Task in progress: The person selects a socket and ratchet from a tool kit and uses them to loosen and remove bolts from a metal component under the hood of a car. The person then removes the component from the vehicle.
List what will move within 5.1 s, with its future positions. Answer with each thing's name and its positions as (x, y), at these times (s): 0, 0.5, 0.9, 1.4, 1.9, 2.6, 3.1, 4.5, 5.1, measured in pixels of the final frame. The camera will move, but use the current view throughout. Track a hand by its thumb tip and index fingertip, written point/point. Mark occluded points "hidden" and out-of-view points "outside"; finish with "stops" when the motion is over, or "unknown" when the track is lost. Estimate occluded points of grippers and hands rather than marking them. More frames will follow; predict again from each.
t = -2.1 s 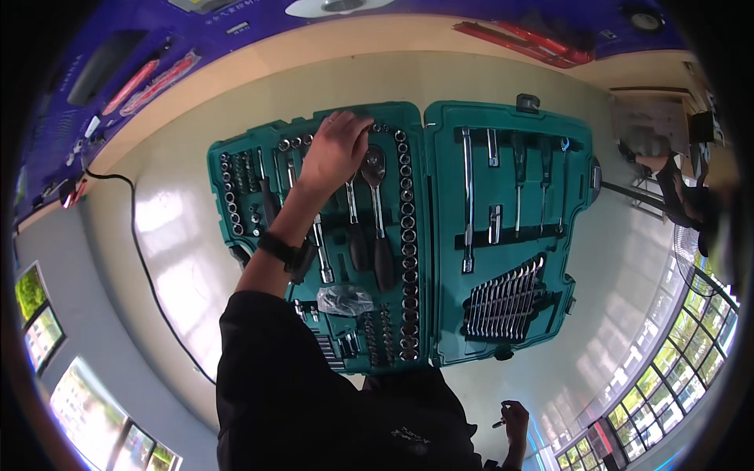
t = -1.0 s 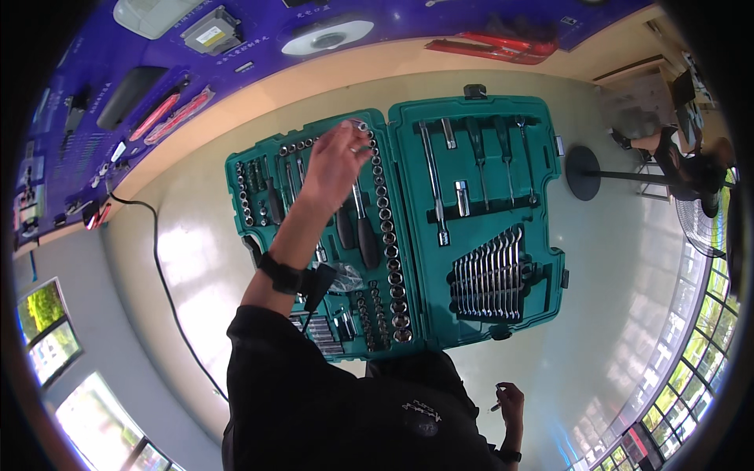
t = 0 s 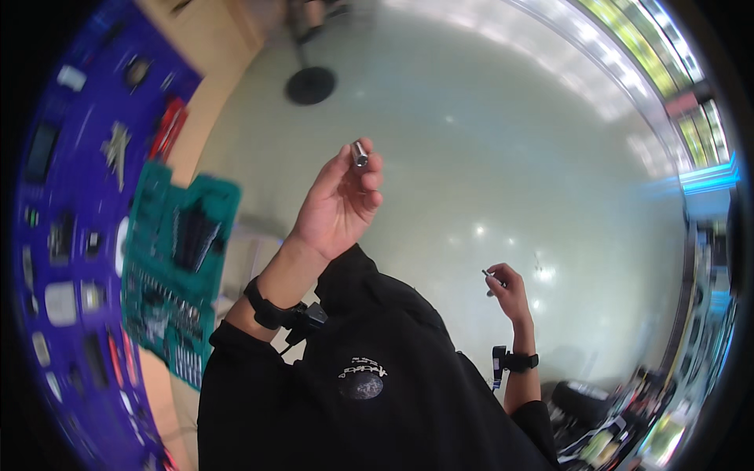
small ratchet wrench with black handle: (494, 284) (481, 380) (571, 367) (636, 347) (661, 361) (633, 386) (599, 411) stops
chrome socket: (359, 154) (629, 202) (665, 286) (668, 324) (663, 357) (632, 390) (601, 406) stops
left hand: (335, 148)/(362, 142) (625, 195)/(632, 201) (665, 280)/(666, 287) (669, 320)/(669, 324) (665, 356)/(663, 358) (650, 355)/(648, 355) (647, 348)/(646, 346) (647, 354)/(647, 351) (646, 356)/(646, 353)
right hand: (488, 278)/(488, 275) (491, 365)/(489, 367) (513, 368)/(511, 368) (639, 350)/(639, 347) (663, 362)/(662, 360) (633, 388)/(631, 389) (601, 405)/(600, 407) stops

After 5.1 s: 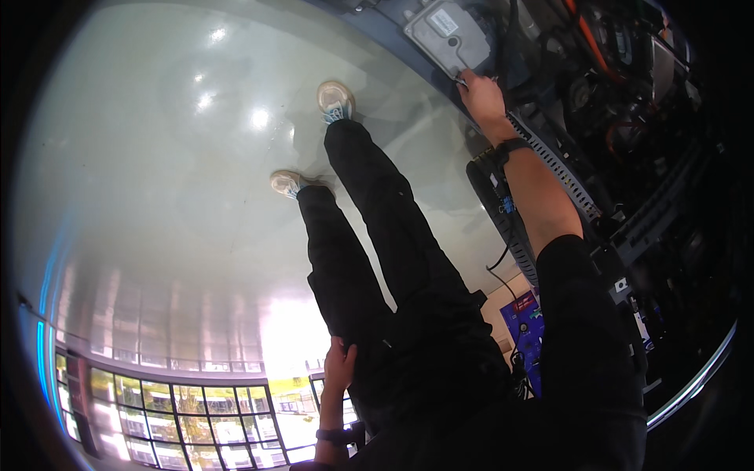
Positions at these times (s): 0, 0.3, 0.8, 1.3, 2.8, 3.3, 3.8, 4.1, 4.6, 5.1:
small ratchet wrench with black handle: (480, 99) (476, 105) (468, 116) hidden (543, 380) (551, 360) (562, 342) (563, 340) (563, 334) (564, 327)
chrome socket: (461, 80) (461, 80) (462, 80) (441, 89) (549, 377) (555, 359) (564, 341) (565, 338) (565, 332) (565, 327)
left hand: (355, 346)/(343, 344) (359, 343)/(347, 343) (362, 340)/(351, 342) (339, 341)/(334, 341) (548, 380)/(549, 377) (557, 359)/(556, 358) (565, 342)/(565, 342) (566, 338)/(566, 338) (566, 331)/(566, 332) (566, 327)/(567, 327)
right hand: (461, 85)/(464, 80) (459, 83)/(467, 81) (455, 79)/(461, 84) (441, 92)/(447, 90) (546, 377)/(549, 375) (553, 358)/(555, 358) (563, 341)/(563, 341) (564, 337)/(565, 338) (565, 331)/(565, 332) (564, 326)/(564, 328)

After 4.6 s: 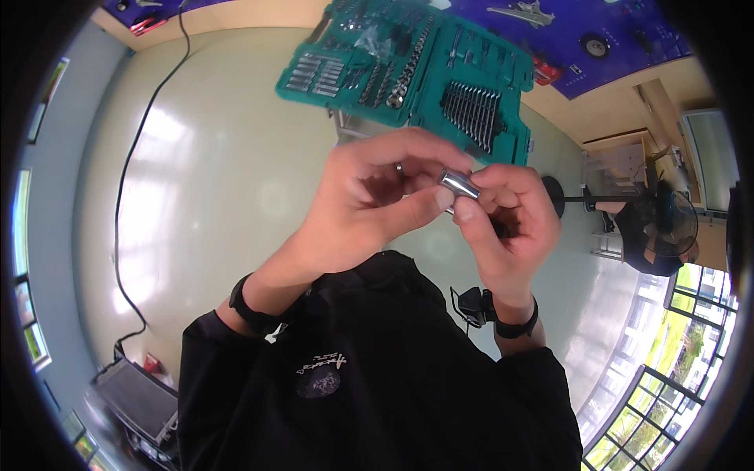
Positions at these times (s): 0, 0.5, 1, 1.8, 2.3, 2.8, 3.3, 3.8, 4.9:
small ratchet wrench with black handle: (489, 221) (490, 27) (497, 11) (458, 95) (457, 99) (452, 95) (447, 94) (448, 99) (442, 91)
chrome socket: (459, 185) (485, 12) outside (412, 9) hidden hidden hidden hidden hidden
left hand: (438, 198)/(456, 168) (477, 9)/outside outside (409, 10)/(413, 7) (416, 17)/(420, 12) stops
right hand: (454, 201)/(473, 173) (483, 25)/(496, 13) (479, 7)/outside (466, 94)/(469, 96) (466, 99)/(468, 100) (457, 94)/(460, 96) (452, 93)/(456, 95) (453, 99)/(456, 101) (441, 92)/(444, 91)

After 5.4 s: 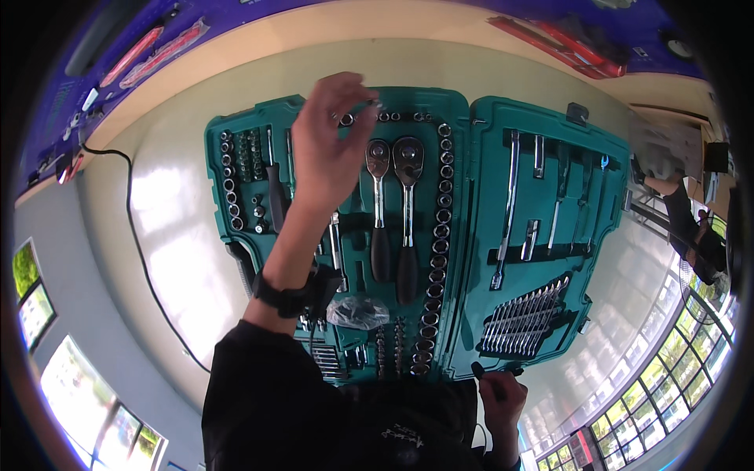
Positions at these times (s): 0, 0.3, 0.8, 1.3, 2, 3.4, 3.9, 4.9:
small ratchet wrench with black handle: (487, 372) (483, 383) (497, 436) (510, 469) outside (456, 465) outside outside
chrome socket: (375, 104) (378, 186) (529, 451) outside outside outside outside (361, 464)
left hand: (372, 112)/(365, 85) (365, 187)/(359, 152) (521, 451)/(536, 452) outside outside (452, 465)/(455, 465) outside outside
right hand: (481, 383)/(486, 378) (478, 391)/(482, 385) (502, 435)/(504, 433) (514, 469)/(513, 467) outside outside outside (361, 464)/(360, 464)

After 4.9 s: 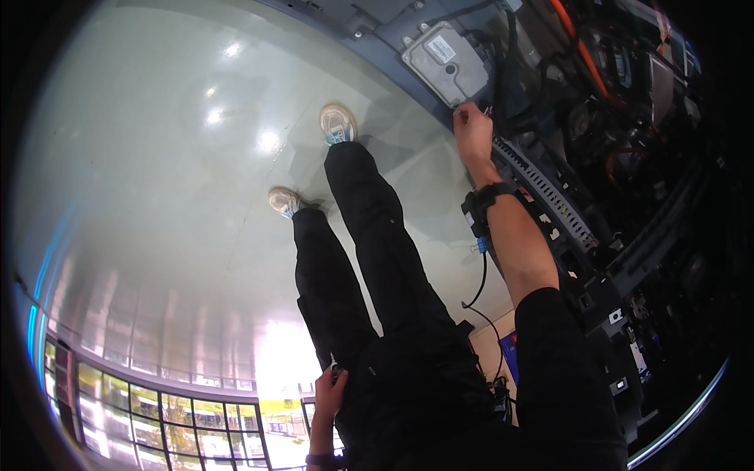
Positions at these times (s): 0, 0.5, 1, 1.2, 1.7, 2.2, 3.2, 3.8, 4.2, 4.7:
small ratchet wrench with black handle: (335, 373) (335, 370) (319, 367) (301, 365) (303, 335) (492, 316) (546, 300) (576, 347) (572, 352) (574, 325)
chrome socket: (458, 111) (457, 104) (432, 214) (407, 302) (511, 442) (524, 413) (561, 382) (570, 364) (571, 355) (560, 340)
left hand: (346, 372)/(343, 373) (345, 369)/(344, 372) (328, 366)/(328, 367) (309, 368)/(306, 368) (317, 329)/(304, 337) (495, 318)/(485, 315) (546, 300)/(542, 299) (572, 349)/(572, 348) (570, 354)/(569, 353) (572, 327)/(572, 326)
right hand: (456, 113)/(462, 109) (453, 109)/(458, 105) (425, 154)/(428, 150) (411, 311)/(409, 297) (510, 443)/(515, 440) (523, 414)/(527, 411) (560, 383)/(561, 382) (570, 365)/(569, 364) (571, 356)/(571, 355) (560, 340)/(559, 340)

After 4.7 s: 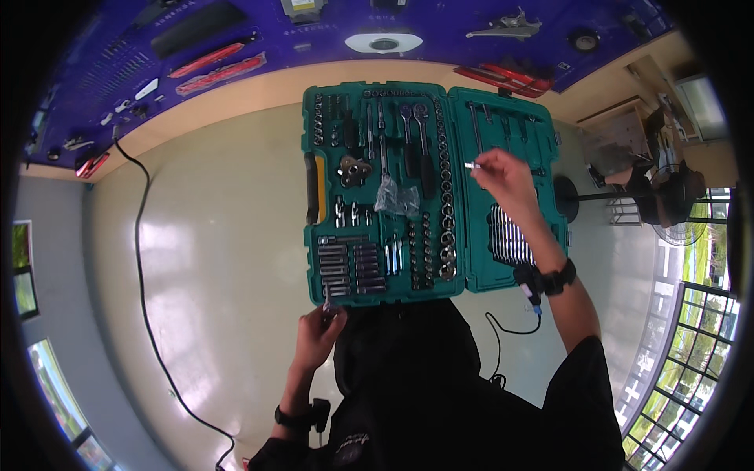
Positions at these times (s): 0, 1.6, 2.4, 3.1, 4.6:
small ratchet wrench with black handle: (328, 312) (345, 300) (472, 455) outside outside
small chrome socket: hidden (510, 133) (433, 454) outside outside
left hand: (342, 314)/(341, 318) (359, 301)/(361, 301) (470, 359)/(464, 347) outside outside
right hand: (473, 172)/(475, 166) (505, 141)/(514, 130) (480, 469)/(477, 467) outside outside

